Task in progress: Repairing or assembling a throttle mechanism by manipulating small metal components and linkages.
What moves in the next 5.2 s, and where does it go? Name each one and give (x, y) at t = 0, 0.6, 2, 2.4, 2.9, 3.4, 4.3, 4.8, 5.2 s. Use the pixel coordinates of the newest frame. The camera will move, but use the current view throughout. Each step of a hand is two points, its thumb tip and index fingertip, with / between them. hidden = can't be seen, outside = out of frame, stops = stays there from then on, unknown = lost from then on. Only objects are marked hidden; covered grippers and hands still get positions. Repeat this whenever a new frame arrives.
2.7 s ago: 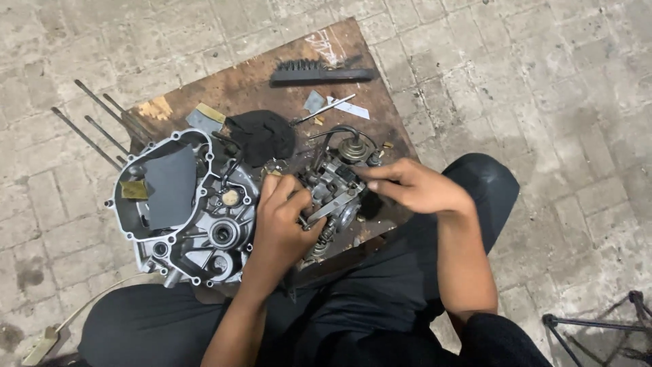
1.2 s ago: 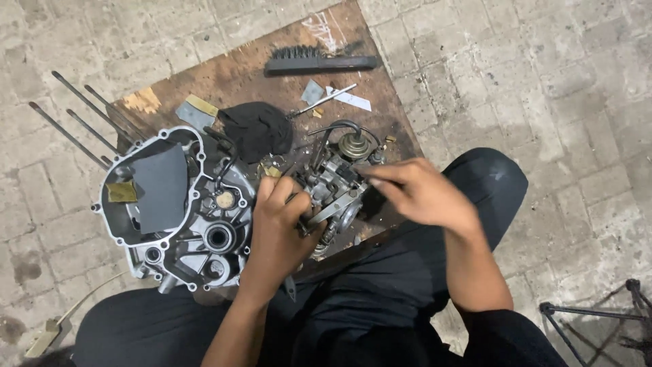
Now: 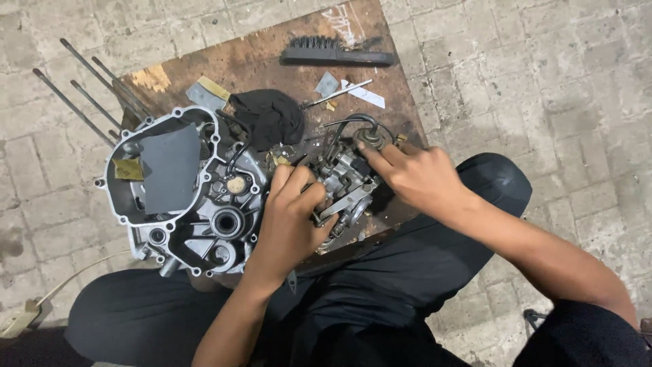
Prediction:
small folded piece of grey sandpaper: hidden hidden (394, 167) (408, 160) (394, 157) (398, 148) (402, 155) (394, 154) (411, 149)
left hand: (336, 217)/(318, 213) (338, 219)/(321, 215) (339, 214)/(321, 213) (352, 223)/(332, 205) (352, 213)/(326, 209) (348, 212)/(320, 212) (351, 205)/(323, 212) stops
right hand: (387, 158)/(366, 150) (406, 169)/(379, 152) (408, 170)/(397, 166) (420, 167)/(420, 157) (396, 149)/(404, 155) (398, 147)/(405, 148) (400, 154)/(404, 153) (394, 152)/(400, 150) (403, 151)/(419, 142)

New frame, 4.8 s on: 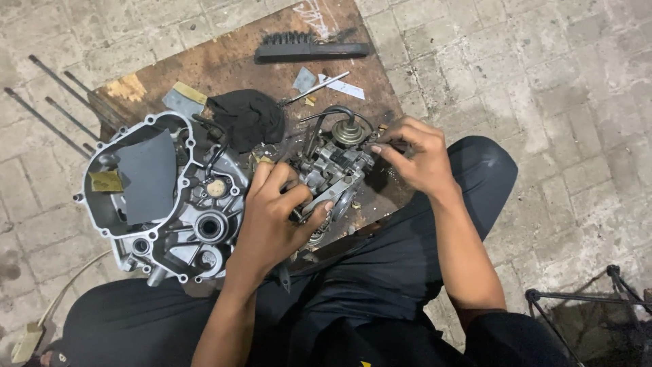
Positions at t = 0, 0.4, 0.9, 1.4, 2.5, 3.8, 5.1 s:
small folded piece of grey sandpaper: (374, 146) (391, 140) (375, 141) (376, 141) (382, 139) (392, 148) (359, 175)
right hand: (374, 144)/(380, 142) (384, 142)/(399, 132) (374, 144)/(392, 134) (371, 147)/(392, 137) (375, 146)/(402, 141) (391, 151)/(399, 146) (363, 178)/(371, 185)

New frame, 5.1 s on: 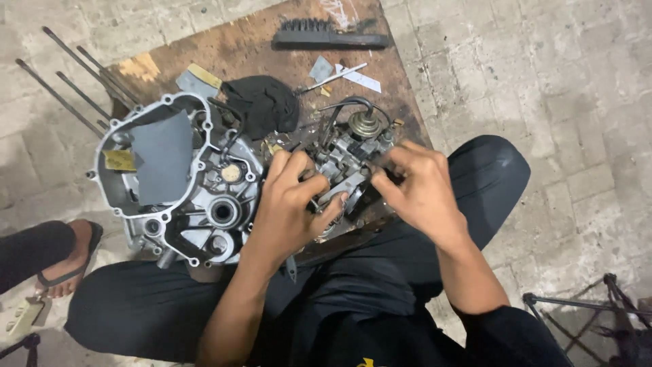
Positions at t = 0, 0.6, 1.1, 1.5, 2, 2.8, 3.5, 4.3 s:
small folded piece of grey sandpaper: (371, 166) (389, 164) (370, 167) (371, 165) (369, 163) (367, 163) (370, 158) (370, 165)
right hand: (375, 169)/(382, 177) (399, 161)/(400, 169) (376, 171)/(373, 173) (378, 172)/(374, 169) (379, 172)/(375, 169) (376, 174)/(376, 172) (378, 169)/(377, 166) (378, 176)/(374, 174)

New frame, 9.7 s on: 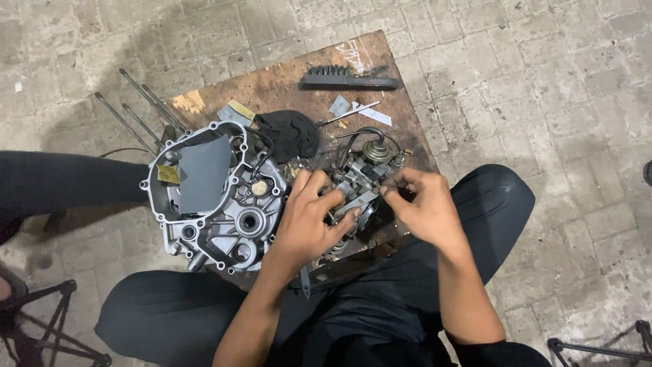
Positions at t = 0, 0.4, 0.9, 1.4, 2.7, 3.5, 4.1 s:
metal carburetor with throttle linkage: (361, 186) (359, 185) (357, 185) (348, 193) (336, 176) stops
small folded piece of grey sandpaper: (383, 187) (383, 183) (381, 188) (371, 195) (356, 190) (345, 194) (351, 192)
left hand: (359, 212)/(335, 215) (357, 212)/(335, 215) (355, 212)/(331, 216) (347, 220)/(327, 226) (339, 198)/(316, 189) (334, 202)/(316, 199) (333, 202)/(317, 200)
right hand: (392, 193)/(385, 192) (392, 190)/(386, 192) (389, 195)/(385, 195) (378, 201)/(376, 203) (360, 194)/(362, 191) (348, 200)/(348, 195) (356, 198)/(351, 192)

